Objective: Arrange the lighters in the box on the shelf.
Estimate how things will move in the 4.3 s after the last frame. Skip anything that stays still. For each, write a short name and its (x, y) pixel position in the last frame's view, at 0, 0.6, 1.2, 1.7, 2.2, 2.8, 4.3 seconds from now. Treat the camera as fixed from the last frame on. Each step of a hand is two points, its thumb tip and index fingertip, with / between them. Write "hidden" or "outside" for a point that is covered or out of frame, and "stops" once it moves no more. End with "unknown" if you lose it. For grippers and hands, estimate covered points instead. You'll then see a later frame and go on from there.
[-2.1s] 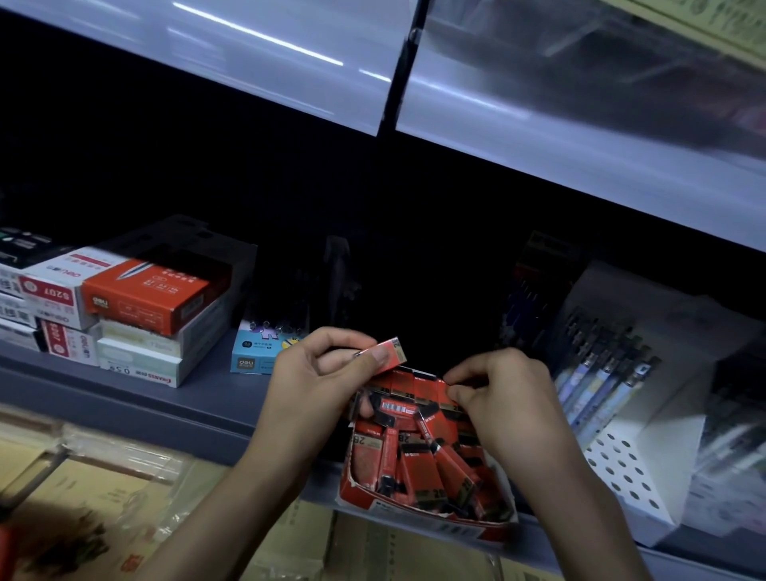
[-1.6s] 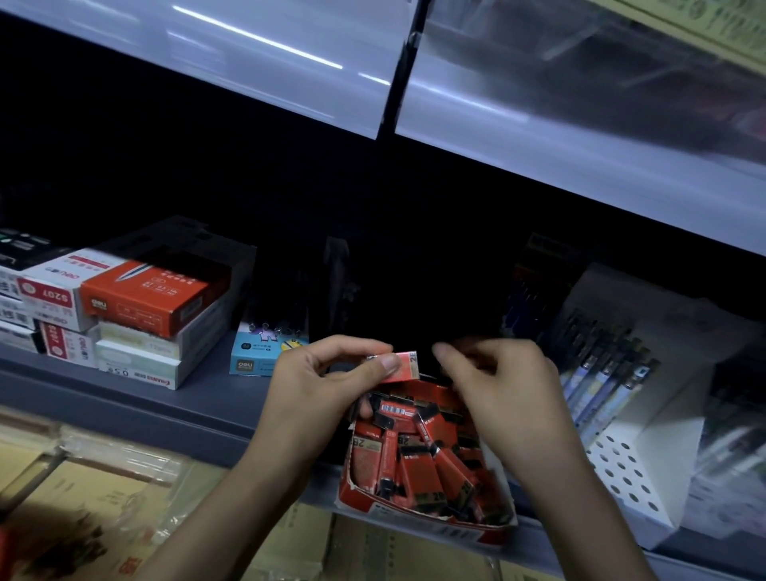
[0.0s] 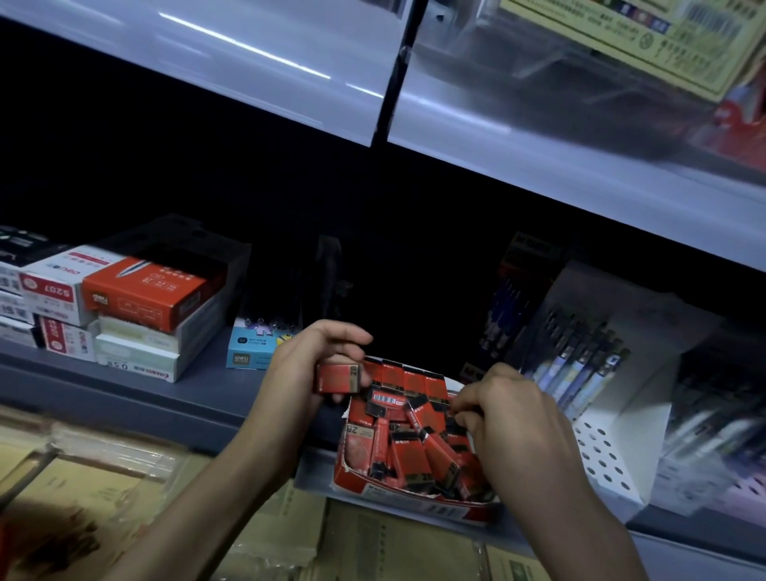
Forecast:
red and black lighter: (339, 377) (395, 360) (469, 377) hidden hidden hidden hidden
red lighter with white lettering: (387, 400) (387, 400) (387, 400) (387, 400) (387, 400) (381, 398) (301, 322)
red and black lighter: (425, 414) (425, 414) (425, 414) (425, 414) (425, 414) hidden (306, 355)
left hand: (335, 353)/(366, 343) (396, 365)/(388, 314) (353, 338)/(371, 322) (332, 337)/(353, 330) (339, 343)/(360, 340) (336, 339)/(358, 337) (300, 313)/(334, 303)
right hand: (473, 403)/(456, 409) (406, 379)/(405, 338) (475, 375)/(471, 376) (450, 387)/(452, 394) (431, 372)/(422, 358) (378, 418)/(363, 375) (351, 302)/(326, 279)

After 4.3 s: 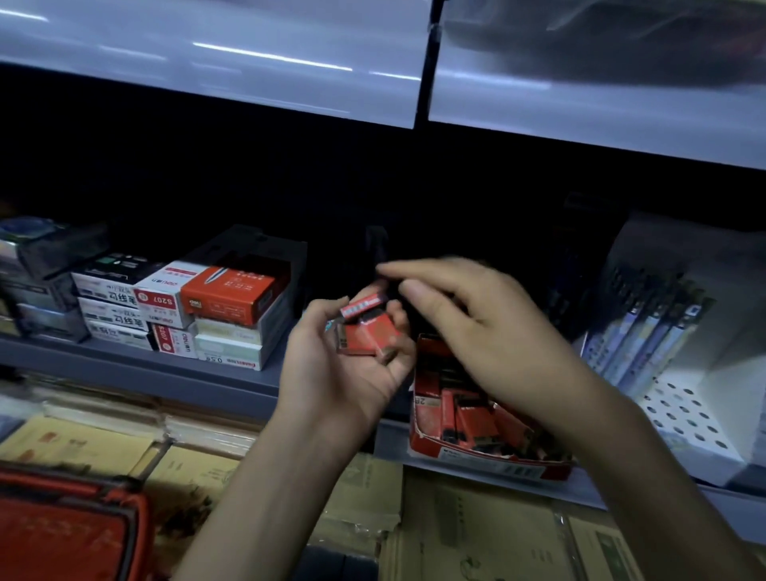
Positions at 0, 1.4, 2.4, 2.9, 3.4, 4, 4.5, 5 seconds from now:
red lighter with white lettering: (363, 305) (368, 329) (372, 329) (375, 329) (373, 330) (369, 334) (375, 346) (383, 349)
red and black lighter: (371, 335) (376, 362) (378, 363) (381, 362) (378, 364) (368, 365) hidden hidden
red and black lighter: hidden (424, 384) (421, 380) (423, 384) (438, 340) (444, 356) stops
left hand: (360, 297)/(391, 285) (364, 310)/(399, 327) (366, 311)/(400, 328) (370, 310)/(404, 327) (365, 311)/(401, 328) (362, 310)/(395, 332) (364, 325)/(395, 355) (371, 326)/(400, 359)
right hand: (407, 280)/(381, 262) (404, 389)/(441, 379) (408, 397)/(438, 391) (415, 387)/(444, 385) (437, 344)/(449, 335) (443, 346)/(438, 344) (471, 383)/(409, 366) (443, 352)/(456, 333)

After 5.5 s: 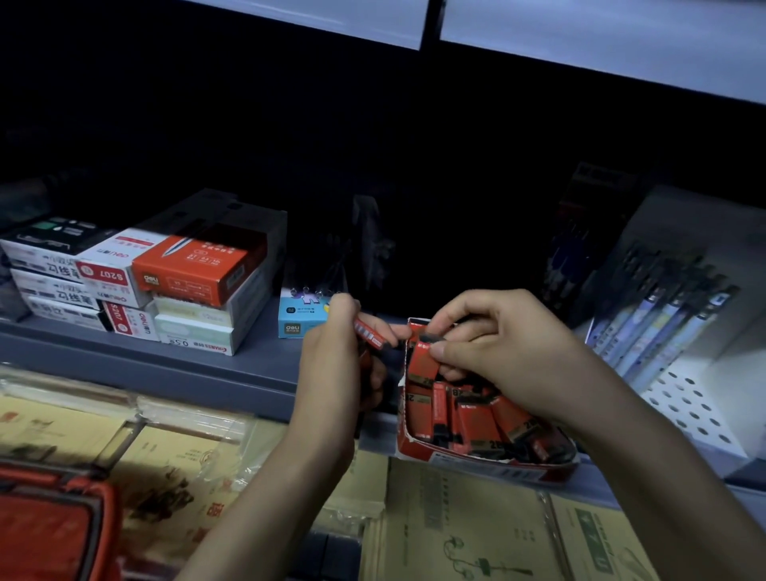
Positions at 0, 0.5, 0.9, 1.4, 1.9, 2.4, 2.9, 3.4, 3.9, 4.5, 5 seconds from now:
red and black lighter: (423, 365) (418, 381) (418, 382) (418, 382) (418, 382) (418, 382) hidden hidden hidden hidden hidden
red and black lighter: (440, 412) (440, 412) (440, 412) (444, 389) (434, 362) (463, 327) (418, 370) stops
right hand: (427, 351)/(429, 340) (415, 366)/(424, 358) (432, 341)/(450, 359) (437, 381)/(448, 368) (440, 345)/(449, 341) (456, 326)/(452, 303) (416, 353)/(422, 343) (419, 388)/(424, 362) (452, 355)/(459, 350) (442, 372)/(451, 378) (469, 405)/(437, 384)

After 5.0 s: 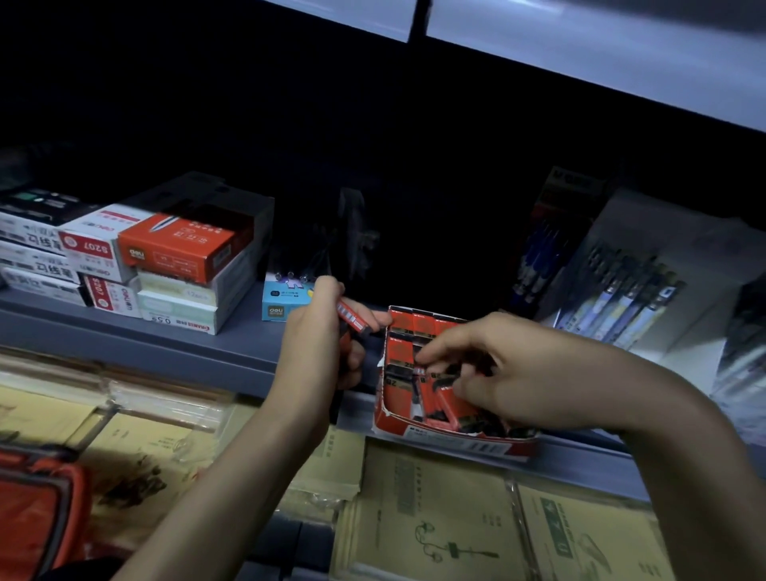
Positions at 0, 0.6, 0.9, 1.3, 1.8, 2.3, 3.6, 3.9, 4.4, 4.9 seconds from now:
red and black lighter: (457, 405) (449, 385) (448, 320) (415, 313) (424, 315) stops
red and black lighter: hidden hidden (447, 302) (423, 286) (422, 299) (429, 298) stops
red and black lighter: hidden hidden (432, 378) (432, 378) (432, 378) (432, 378) (437, 366) (446, 338) (433, 363) (424, 362)
right hand: (442, 383)/(414, 365) (435, 414)/(428, 369) (437, 342)/(440, 305) (405, 289)/(423, 295) (424, 277)/(429, 285) (462, 317)/(460, 312) (430, 359)/(428, 362) (453, 342)/(442, 331) (440, 345)/(439, 336) (426, 339)/(427, 342)

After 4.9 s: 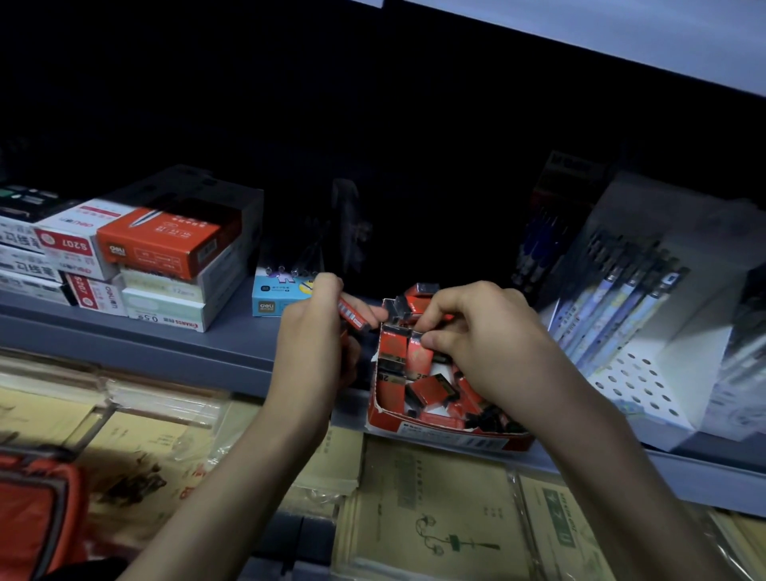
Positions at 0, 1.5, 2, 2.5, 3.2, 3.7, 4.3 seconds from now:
red and black lighter: (432, 392) (431, 399) (431, 399) (435, 394) (433, 367) (429, 368) (419, 360)
right hand: (421, 333)/(422, 336) (394, 377)/(423, 359) (397, 375)/(407, 368) (426, 401)/(427, 377) (422, 368)/(447, 353) (445, 375)/(440, 363) (418, 377)/(425, 364)

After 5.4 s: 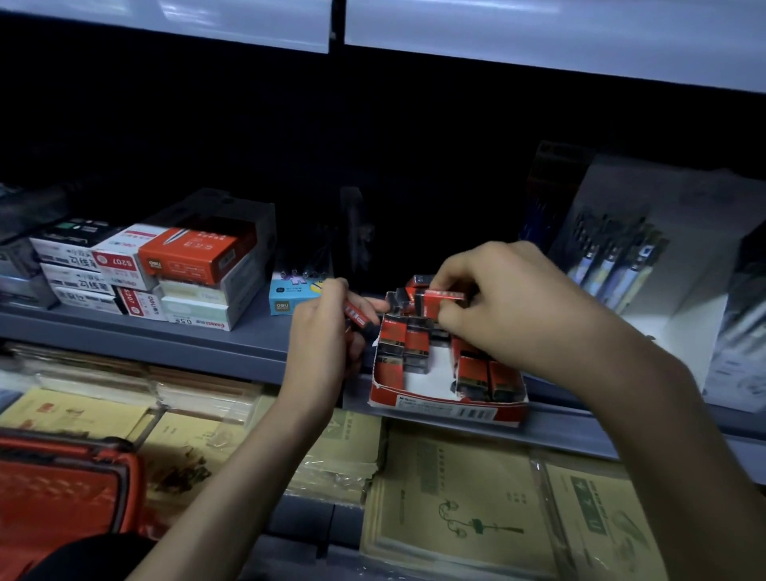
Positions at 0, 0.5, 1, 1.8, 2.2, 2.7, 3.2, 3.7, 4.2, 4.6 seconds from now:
red and black lighter: (420, 283) (420, 283) (420, 283) (418, 284) (445, 314) hidden hidden hidden (431, 376) (431, 376)
red and black lighter: (443, 304) (415, 350) (416, 336) stops
right hand: (437, 304)/(428, 302) (414, 344)/(407, 331) (454, 281)/(437, 254) (428, 289)/(422, 272) (459, 330)/(453, 301) (421, 343)/(450, 343) (434, 352)/(442, 353) (445, 352)/(446, 357) (438, 296)/(432, 289) (436, 300)/(430, 269)

